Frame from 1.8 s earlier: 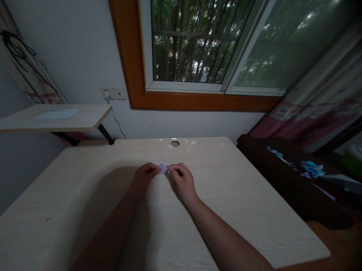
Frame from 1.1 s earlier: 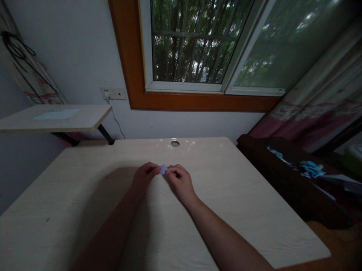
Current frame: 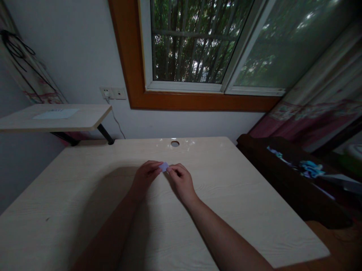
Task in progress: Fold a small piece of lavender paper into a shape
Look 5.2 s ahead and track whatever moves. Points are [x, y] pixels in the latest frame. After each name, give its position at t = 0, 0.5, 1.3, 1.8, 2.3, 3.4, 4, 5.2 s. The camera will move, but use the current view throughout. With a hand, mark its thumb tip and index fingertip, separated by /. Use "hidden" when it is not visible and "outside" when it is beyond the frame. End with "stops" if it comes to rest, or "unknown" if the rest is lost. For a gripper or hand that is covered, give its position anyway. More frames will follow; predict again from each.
left hand: [160, 170]/[163, 165] [162, 171]/[165, 164] [160, 170]/[160, 168] [160, 169]/[160, 168] [159, 168]/[161, 169] [160, 169]/[161, 167] [159, 170]/[162, 169] [162, 172]/[161, 173]

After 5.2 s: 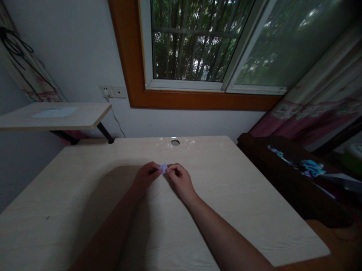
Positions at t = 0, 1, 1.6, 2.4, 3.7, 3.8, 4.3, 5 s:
left hand: [162, 171]/[161, 172] [161, 169]/[161, 163] [162, 172]/[162, 171] stops
right hand: [167, 170]/[168, 172] [167, 173]/[165, 169] [166, 172]/[165, 170] [168, 171]/[166, 172] [169, 169]/[169, 170] [169, 170]/[168, 170] [169, 171]/[171, 165] [168, 170]/[172, 163]

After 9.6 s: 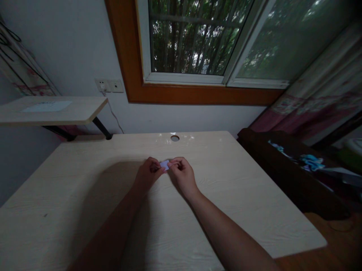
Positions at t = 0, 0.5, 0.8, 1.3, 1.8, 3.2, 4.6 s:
left hand: [164, 169]/[158, 166] [163, 168]/[156, 164] [163, 168]/[156, 164] [163, 168]/[156, 164] [164, 168]/[157, 162] [165, 169]/[164, 167] [164, 168]/[164, 172]

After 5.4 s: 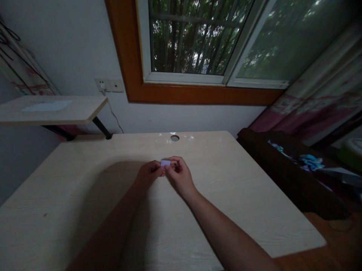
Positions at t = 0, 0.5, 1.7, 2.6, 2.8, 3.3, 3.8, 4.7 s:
left hand: [164, 168]/[163, 171] [165, 169]/[162, 173] [163, 166]/[160, 170] [164, 168]/[161, 172] [165, 169]/[162, 172] [164, 168]/[161, 172] [164, 168]/[162, 172] [159, 163]/[162, 167]
right hand: [167, 167]/[169, 160] [170, 166]/[172, 161] [171, 164]/[174, 158] [168, 166]/[172, 158] [169, 166]/[172, 160] [170, 164]/[172, 158] stops

